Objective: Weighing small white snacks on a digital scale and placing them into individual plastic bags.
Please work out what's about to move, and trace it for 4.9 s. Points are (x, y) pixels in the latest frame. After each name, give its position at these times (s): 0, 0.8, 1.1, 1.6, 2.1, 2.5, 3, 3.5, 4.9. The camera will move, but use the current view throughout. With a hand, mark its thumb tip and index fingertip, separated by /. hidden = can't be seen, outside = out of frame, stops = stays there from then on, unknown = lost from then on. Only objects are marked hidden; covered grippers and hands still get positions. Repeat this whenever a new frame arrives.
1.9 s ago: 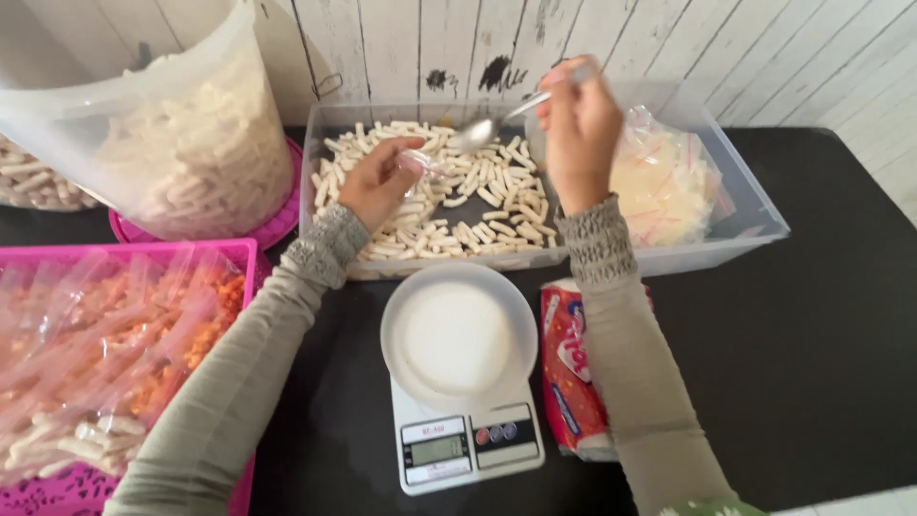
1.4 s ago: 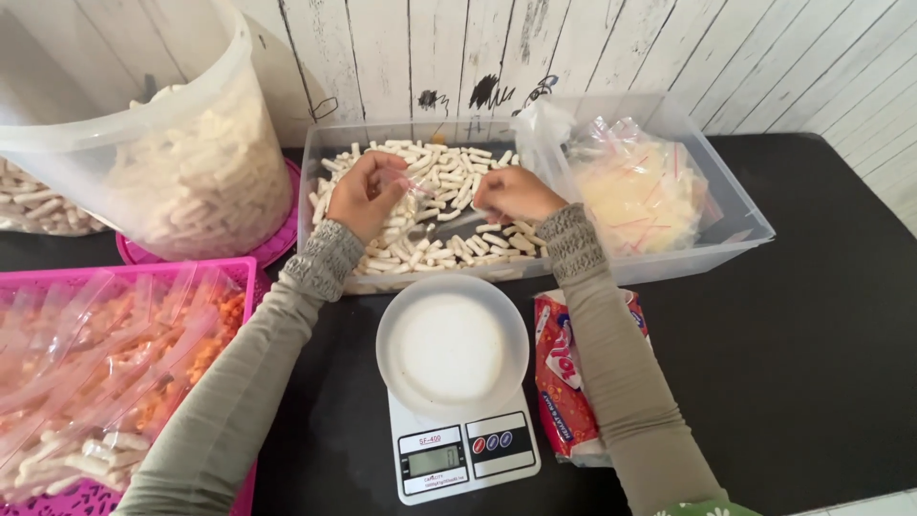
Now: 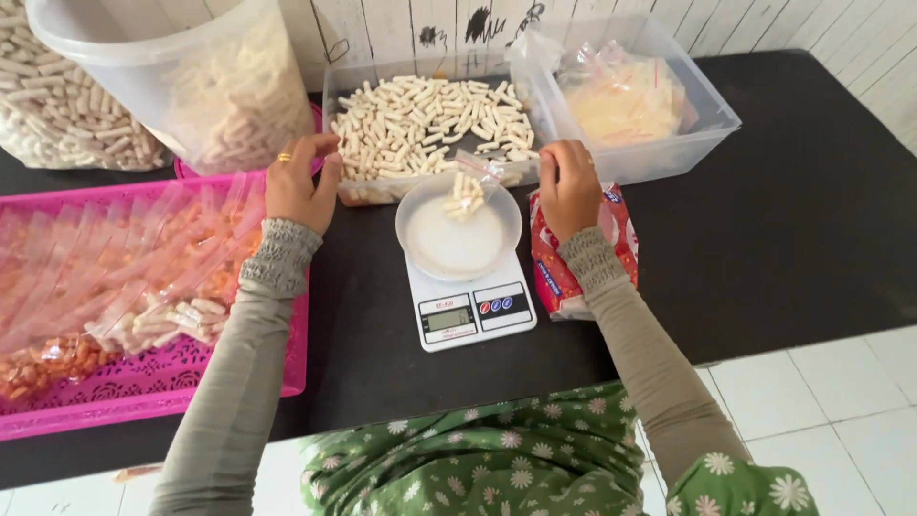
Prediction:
small clear zip bag: (468, 189) (470, 190) (436, 195) (405, 218) (227, 311) (240, 321) (202, 320) stops
left hand: (336, 157)/(334, 140) (360, 166)/(359, 142) (415, 196)/(408, 153) (402, 193)/(392, 185) (192, 306)/(181, 305) (195, 306)/(174, 304) (403, 134)/(394, 140) (549, 129)/(574, 104) (404, 100)/(402, 92)
right hand: (545, 152)/(541, 157) (491, 173)/(498, 168) (446, 179)/(448, 174) (404, 185)/(404, 178) (294, 263)/(272, 232) (345, 265)/(324, 243) (582, 105)/(592, 83) (613, 151)/(611, 109) (425, 101)/(425, 83)

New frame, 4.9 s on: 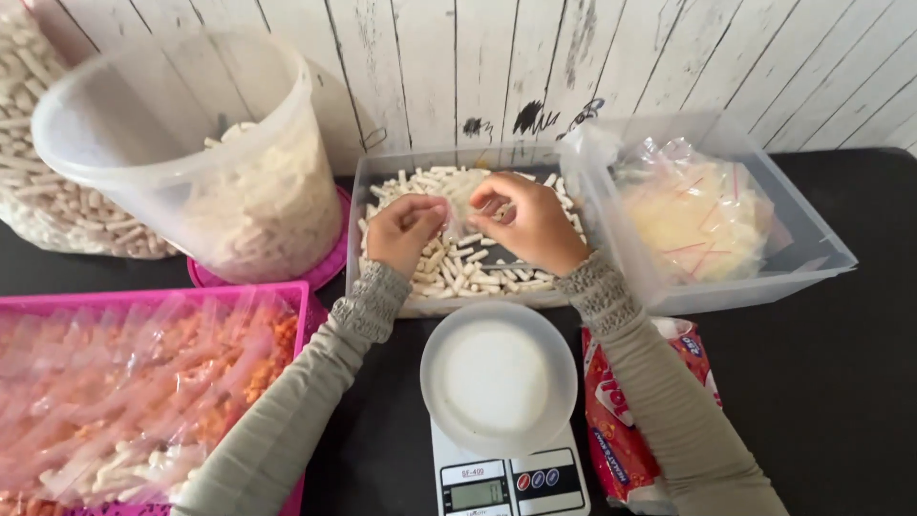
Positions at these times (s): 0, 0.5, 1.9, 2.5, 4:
metal spoon: (504, 265) hidden hidden (500, 266) (493, 219)
small clear zip bag: (457, 215) (455, 232) (464, 247) (420, 220) (410, 220)
left hand: (444, 211)/(441, 199) (457, 218)/(452, 204) (469, 250)/(465, 223) (446, 222)/(418, 201) (429, 216)/(408, 201)
right hand: (469, 222)/(471, 202) (449, 239)/(459, 217) (452, 255)/(452, 242) (522, 266)/(538, 271) (531, 185)/(519, 192)

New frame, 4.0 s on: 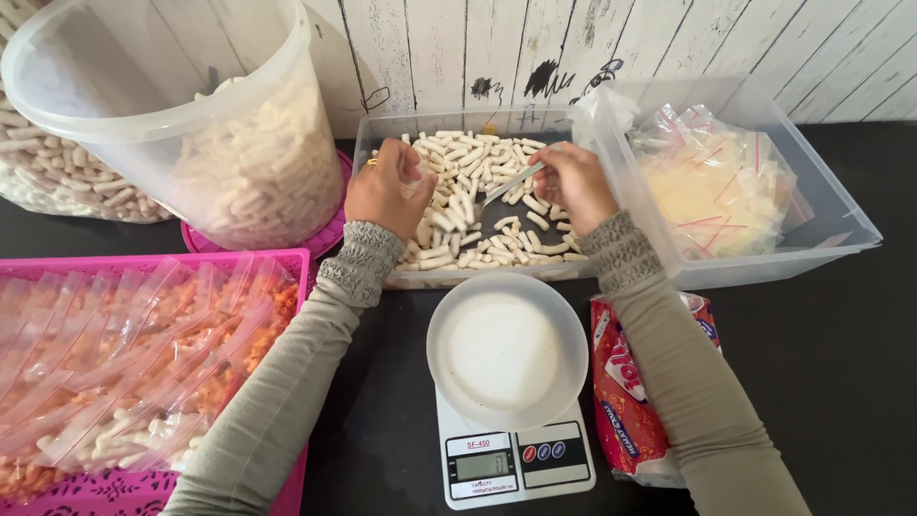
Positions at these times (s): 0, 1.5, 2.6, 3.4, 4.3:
metal spoon: (502, 188) (499, 187) (470, 161) (495, 194) (471, 156)
small clear zip bag: (415, 186) (417, 187) (431, 190) (427, 189) (435, 190)
left hand: (436, 183)/(414, 167) (446, 190)/(418, 173) (463, 202)/(440, 174) (451, 196)/(428, 174) (459, 208)/(431, 182)
right hand: (544, 152)/(531, 160) (530, 163)/(517, 165) (517, 131)/(504, 135) (532, 170)/(520, 169) (522, 122)/(513, 127)

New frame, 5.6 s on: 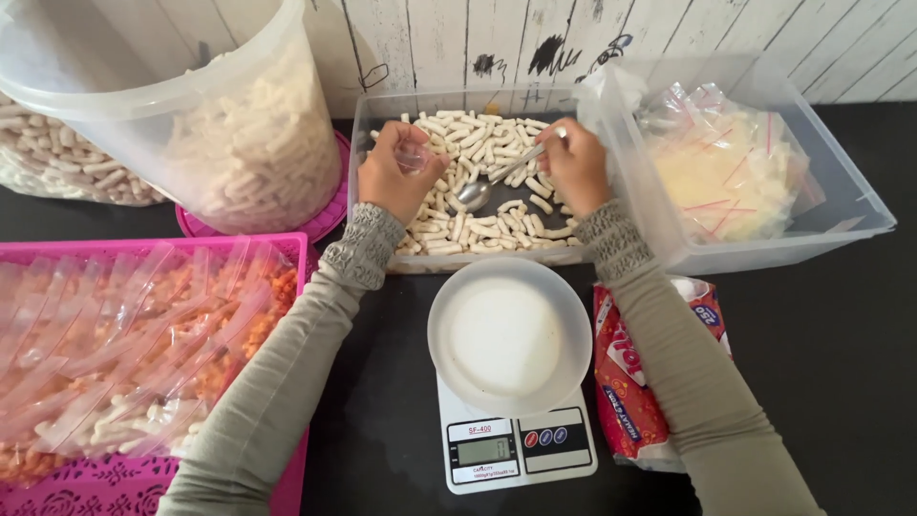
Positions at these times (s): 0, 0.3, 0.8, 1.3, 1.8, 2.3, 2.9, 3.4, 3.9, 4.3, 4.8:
metal spoon: (504, 171) (508, 174) (565, 153) (521, 169) (516, 172) (477, 142) (523, 161) (528, 219) stops
small clear zip bag: (414, 165) (413, 165) (410, 165) (418, 169) (420, 171) (436, 177) (447, 165) (454, 190) (461, 187) (491, 204) (519, 305)
left hand: (451, 164)/(427, 144) (445, 166)/(423, 145) (433, 162)/(418, 145) (444, 179)/(430, 151) (442, 182)/(432, 154) (476, 186)/(454, 154) (454, 161)/(449, 127) (463, 163)/(464, 152) (469, 166)/(465, 145) (493, 187)/(500, 138) (340, 246)/(341, 223)
right hand: (552, 136)/(538, 140) (562, 139)/(548, 143) (612, 94)/(605, 109) (570, 130)/(558, 135) (576, 129)/(563, 135) (530, 102)/(517, 103) (567, 126)/(559, 131) (518, 174)/(532, 183) (473, 169)/(472, 163) (502, 196)/(505, 183) (588, 264)/(580, 255)

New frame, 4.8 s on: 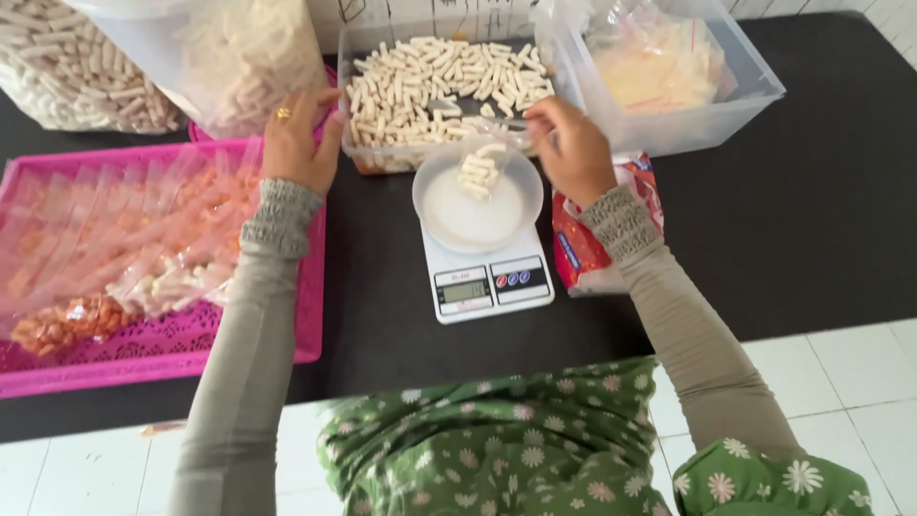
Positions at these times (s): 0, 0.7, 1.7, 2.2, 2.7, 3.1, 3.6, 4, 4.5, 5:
small clear zip bag: (483, 165) (485, 169) (439, 181) (307, 193) (273, 275) (233, 259) stops
small clear zip bag: hidden hidden hidden hidden hidden hidden hidden hidden (649, 8) (534, 17)
left hand: (338, 114)/(338, 98) (360, 123)/(362, 111) (435, 160)/(433, 153) (165, 176)/(195, 154) (131, 231)/(157, 222) (242, 181)/(259, 185) (532, 88)/(551, 65) (575, 100)/(603, 76) (575, 86)/(592, 54) (540, 36)/outside
right hand: (532, 122)/(526, 116) (541, 135)/(538, 134) (447, 160)/(449, 157) (328, 167)/(324, 162) (273, 262)/(265, 252) (417, 162)/(416, 159) (638, 90)/(643, 74) (629, 110)/(626, 87) (661, 6)/(654, 2) outside

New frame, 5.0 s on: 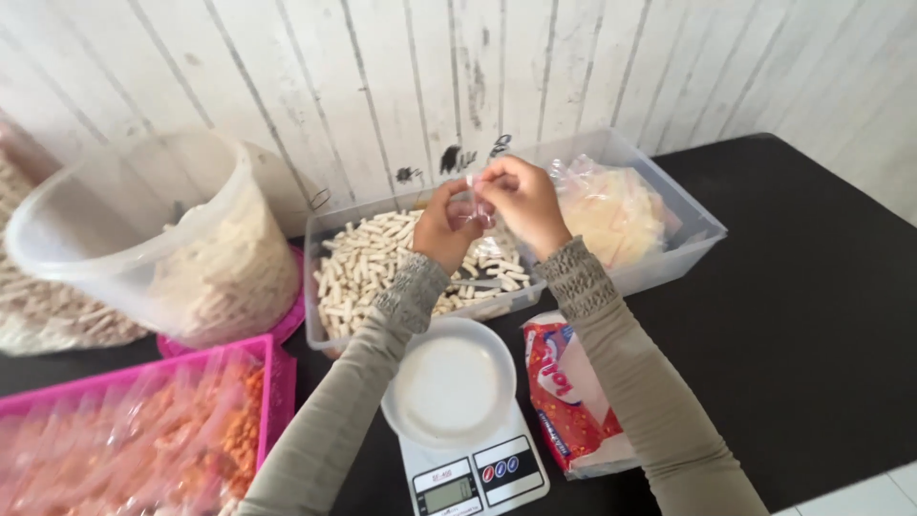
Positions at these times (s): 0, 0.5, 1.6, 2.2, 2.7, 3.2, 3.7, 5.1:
metal spoon: (436, 282) (436, 282) (436, 282) (436, 282) (436, 282) (436, 282) (436, 282) (426, 238)
small clear zip bag: (474, 209) (542, 229) (394, 257) (392, 265) (392, 267) (395, 273) (365, 256) (350, 259)
left hand: (483, 222)/(472, 184) (525, 208)/(529, 207) (389, 251)/(384, 235) (379, 249)/(371, 233) (413, 273)/(382, 238) (403, 274)/(392, 252) (393, 256)/(365, 249) (377, 261)/(355, 258)
right hand: (478, 186)/(476, 180) (618, 233)/(624, 228) (392, 244)/(389, 234) (393, 249)/(387, 242) (399, 252)/(374, 252) (395, 275)/(394, 269) (439, 254)/(446, 256) (454, 198)/(454, 205)

